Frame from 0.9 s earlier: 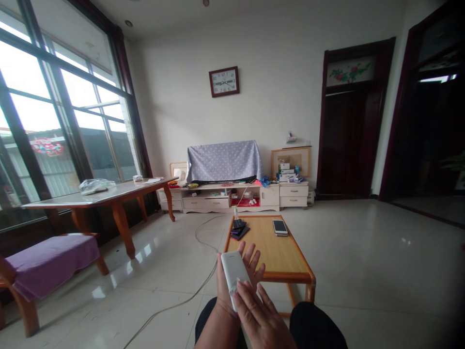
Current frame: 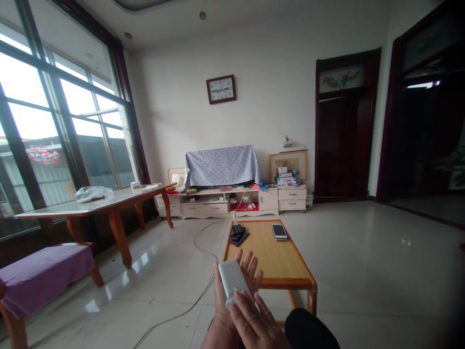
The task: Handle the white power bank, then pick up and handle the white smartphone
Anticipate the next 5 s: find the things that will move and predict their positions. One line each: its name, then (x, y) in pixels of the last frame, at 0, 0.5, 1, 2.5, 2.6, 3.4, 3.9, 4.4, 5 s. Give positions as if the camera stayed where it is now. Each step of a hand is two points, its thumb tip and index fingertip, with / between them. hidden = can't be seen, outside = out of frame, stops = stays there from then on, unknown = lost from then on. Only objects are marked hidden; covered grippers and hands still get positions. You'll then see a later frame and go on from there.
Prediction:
white smartphone: (235, 287) (233, 288) (237, 290) (241, 294) (241, 292) (241, 297) (236, 291) (237, 293) (239, 300)
small white wipe: (232, 301) (241, 290) (240, 284) (239, 270) (245, 264) (237, 261) (232, 292) (238, 291) (242, 267)
left hand: (217, 261)/(238, 249) (213, 256)/(237, 243) (216, 256)/(241, 243) (226, 259)/(248, 247) (226, 259)/(249, 247) (228, 271)/(239, 256) (225, 256)/(247, 247) (227, 258)/(247, 248) (231, 258)/(257, 250)
right hand: (244, 326)/(232, 309) (246, 318)/(238, 299) (240, 325)/(241, 293) (231, 329)/(241, 276) (234, 319)/(246, 270) (228, 322)/(238, 267) (238, 328)/(229, 301) (237, 335)/(231, 302) (240, 319)/(243, 273)

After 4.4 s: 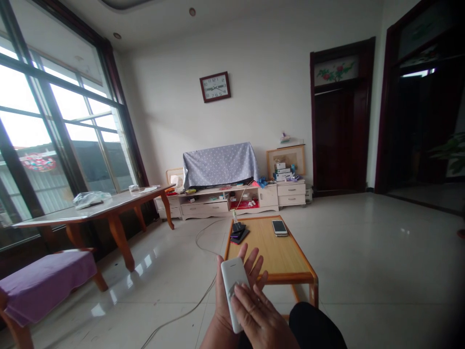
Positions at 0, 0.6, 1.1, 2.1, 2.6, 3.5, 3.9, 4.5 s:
small white wipe: (237, 290) (240, 266) (240, 290) (231, 310) (225, 295) (238, 266) (230, 267) (236, 268)
right hand: (237, 334)/(230, 301) (239, 318)/(241, 272) (245, 334)/(237, 301) (240, 343)/(226, 327) outside/(223, 303) (232, 314)/(235, 273) (225, 327)/(226, 279) (233, 319)/(234, 276)

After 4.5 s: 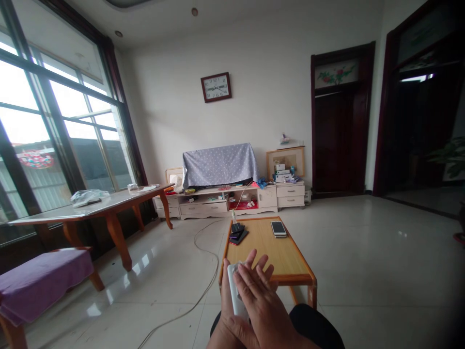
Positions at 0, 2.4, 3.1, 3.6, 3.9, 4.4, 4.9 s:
white smartphone: (237, 296) (238, 297) (248, 306) (245, 305) stops
small white wipe: (235, 269) hidden (249, 298) (244, 301) (241, 305) (248, 282) (243, 281)

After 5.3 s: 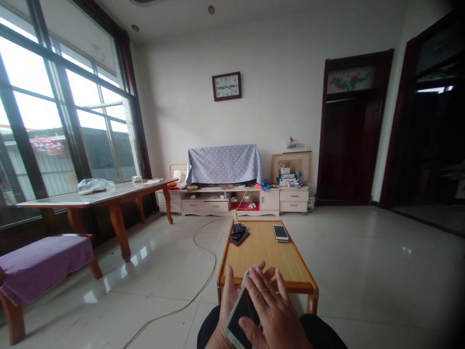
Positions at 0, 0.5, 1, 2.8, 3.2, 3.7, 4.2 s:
white smartphone: (244, 312) (243, 310) (237, 300) (242, 299) (240, 299) (237, 302) (235, 302)
small white wipe: (246, 278) (240, 306) (236, 332) (226, 315) (223, 315) (228, 316) (244, 290)
left hand: (232, 266)/(262, 260) (227, 265)/(259, 261) (220, 262)/(249, 258) (226, 268)/(257, 261) (225, 262)/(254, 256) (223, 263)/(251, 257) (220, 264)/(252, 261)
right hand: (239, 324)/(240, 287) (244, 342)/(240, 308) outside/(239, 330) (236, 336)/(231, 305) (230, 342)/(227, 310) (238, 328)/(230, 310) (242, 325)/(242, 296)

